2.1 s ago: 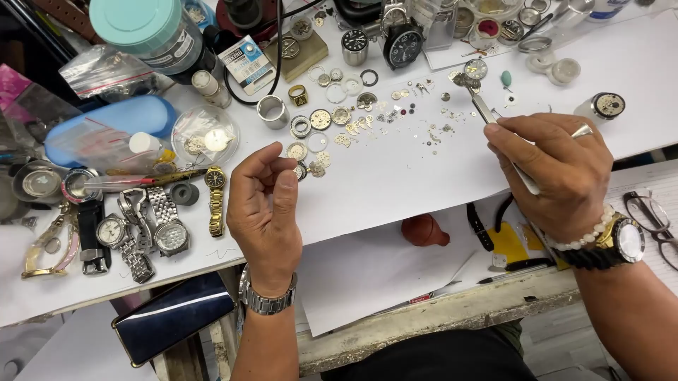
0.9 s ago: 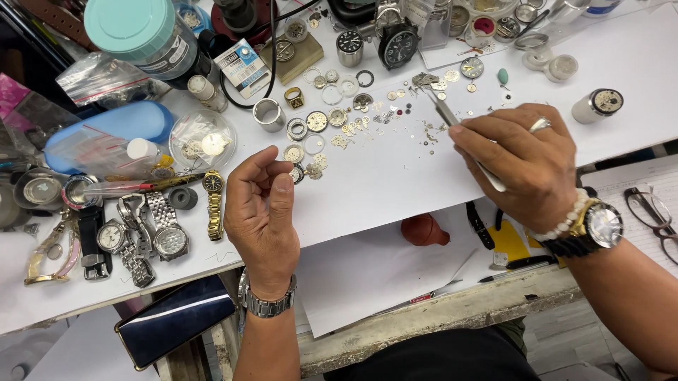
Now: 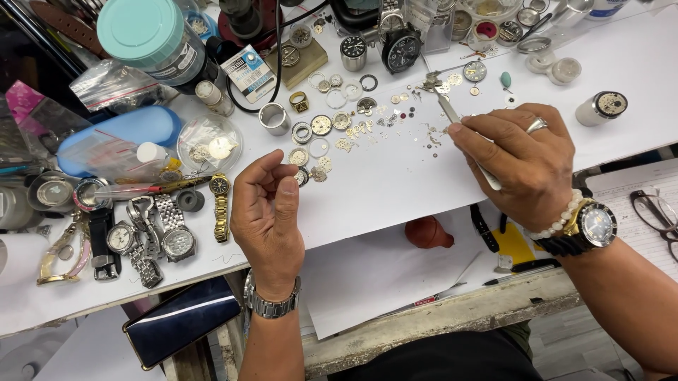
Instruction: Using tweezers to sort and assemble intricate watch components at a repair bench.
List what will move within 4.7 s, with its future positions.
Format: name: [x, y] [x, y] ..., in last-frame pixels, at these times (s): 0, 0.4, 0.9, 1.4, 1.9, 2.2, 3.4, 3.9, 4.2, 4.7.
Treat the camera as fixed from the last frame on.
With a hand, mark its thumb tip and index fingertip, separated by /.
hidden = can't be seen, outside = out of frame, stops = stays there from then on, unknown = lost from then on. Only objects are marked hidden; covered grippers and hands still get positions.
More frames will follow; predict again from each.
steel tweezers: [467, 138] [476, 141] [466, 141] [455, 143] [462, 136] [466, 138] [486, 143] [481, 138] [476, 138] [535, 152]
right hand: [463, 128]/[452, 130] [472, 131]/[462, 131] [466, 132]/[452, 134] [451, 135]/[445, 136] [462, 130]/[450, 130] [466, 132]/[457, 129] [487, 136]/[475, 134] [483, 134]/[469, 132] [476, 132]/[462, 130] [521, 146]/[532, 136]

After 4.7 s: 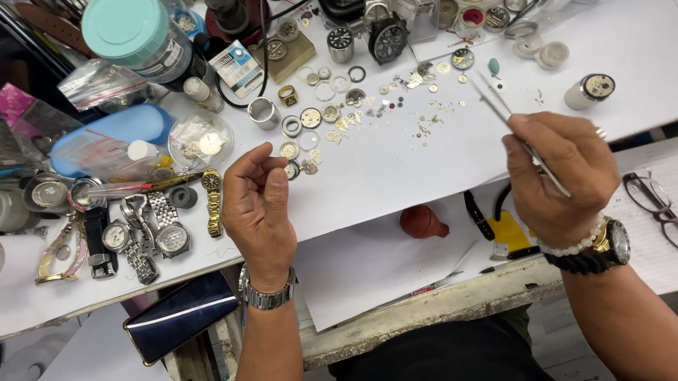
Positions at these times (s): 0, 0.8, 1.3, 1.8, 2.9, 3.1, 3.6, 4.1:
steel tweezers: [521, 135] [477, 188] [470, 197] [465, 199] [550, 136] [555, 135] [544, 103] [556, 132]
thin watch winding stem with crown: [484, 100] [484, 100] [484, 100] [484, 100] [484, 100] [483, 100] [473, 83] [479, 89]
right hand: [508, 130]/[518, 119] [467, 188]/[471, 179] [459, 197]/[463, 188] [455, 197]/[457, 189] [538, 130]/[548, 121] [544, 129]/[553, 121] [531, 96]/[532, 87] [546, 125]/[554, 119]

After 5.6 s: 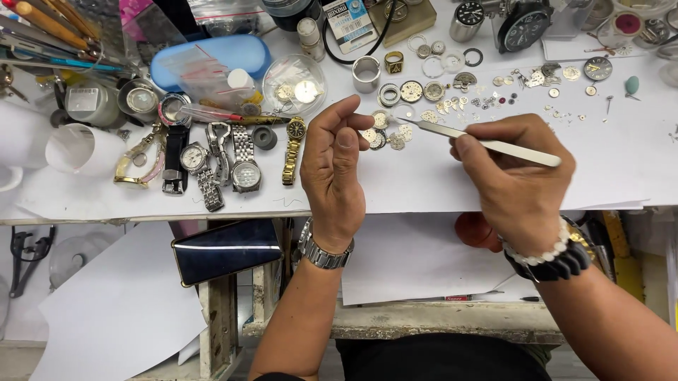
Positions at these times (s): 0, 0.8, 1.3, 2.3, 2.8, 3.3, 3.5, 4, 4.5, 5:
steel tweezers: [480, 141] [436, 175] [430, 177] [583, 207] [598, 210] [568, 221] [566, 223] [626, 173] [607, 156] [614, 136]
left hand: [344, 136]/[353, 103] [346, 139]/[353, 104] [347, 138]/[354, 104] [361, 140]/[361, 109] [369, 139]/[363, 112] stops
right hand: [462, 134]/[471, 134] [432, 174]/[426, 167] [428, 178]/[419, 171] [570, 201]/[584, 190] [584, 203]/[593, 197] [553, 214]/[561, 209] [551, 216]/[557, 210] [615, 160]/[617, 155] [588, 149]/[594, 139] [597, 128]/[601, 119]

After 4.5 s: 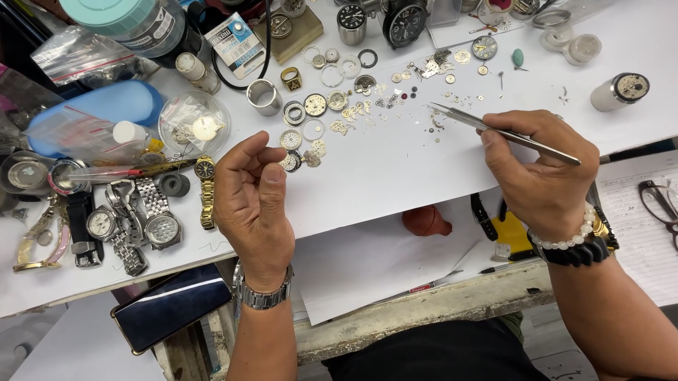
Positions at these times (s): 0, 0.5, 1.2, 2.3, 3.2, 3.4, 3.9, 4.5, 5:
steel tweezers: [505, 133] [505, 114] [508, 144] [478, 206] [503, 132] [527, 131] [515, 151] [498, 131] [495, 130]
right hand: [488, 129]/[491, 119] [490, 108]/[491, 99] [490, 140]/[492, 131] [464, 203]/[468, 193] [490, 121]/[489, 115] [510, 119]/[518, 111] [498, 145]/[504, 134] [480, 126]/[486, 114] [476, 125]/[485, 112]

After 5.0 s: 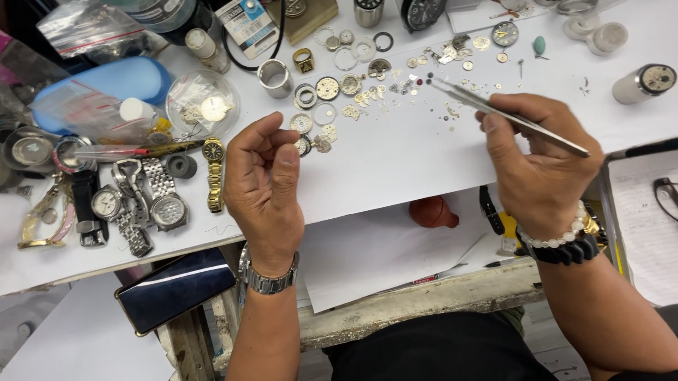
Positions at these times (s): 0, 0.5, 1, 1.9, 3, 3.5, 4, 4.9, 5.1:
steel tweezers: [510, 116] [559, 142] [546, 138] [477, 125] [552, 142] [554, 141] [537, 149] [532, 158] [510, 161]
right hand: [490, 111]/[500, 98] [543, 135]/[550, 124] [529, 133]/[538, 123] [467, 119]/[465, 114] [538, 135]/[545, 129] [541, 133]/[548, 127] [525, 141]/[528, 137] [517, 151]/[526, 145] [499, 149]/[504, 149]

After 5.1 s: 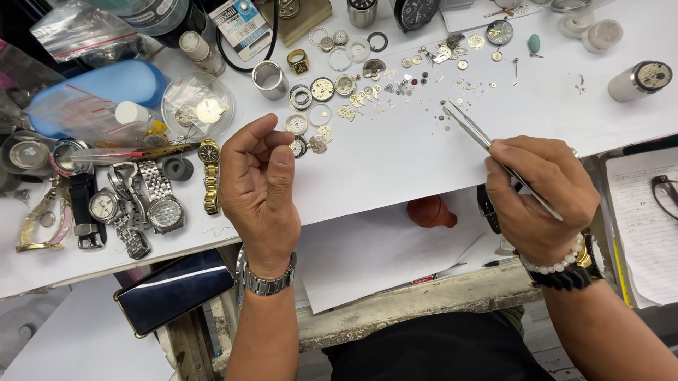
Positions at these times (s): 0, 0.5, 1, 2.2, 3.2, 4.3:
steel tweezers: [504, 161] [498, 159] [403, 171] [512, 167] [438, 141] [548, 147]
right hand: [494, 149]/[498, 149] [492, 147]/[489, 151] [405, 170]/[390, 167] [508, 168]/[508, 161] [419, 132]/[429, 126] [541, 139]/[546, 135]

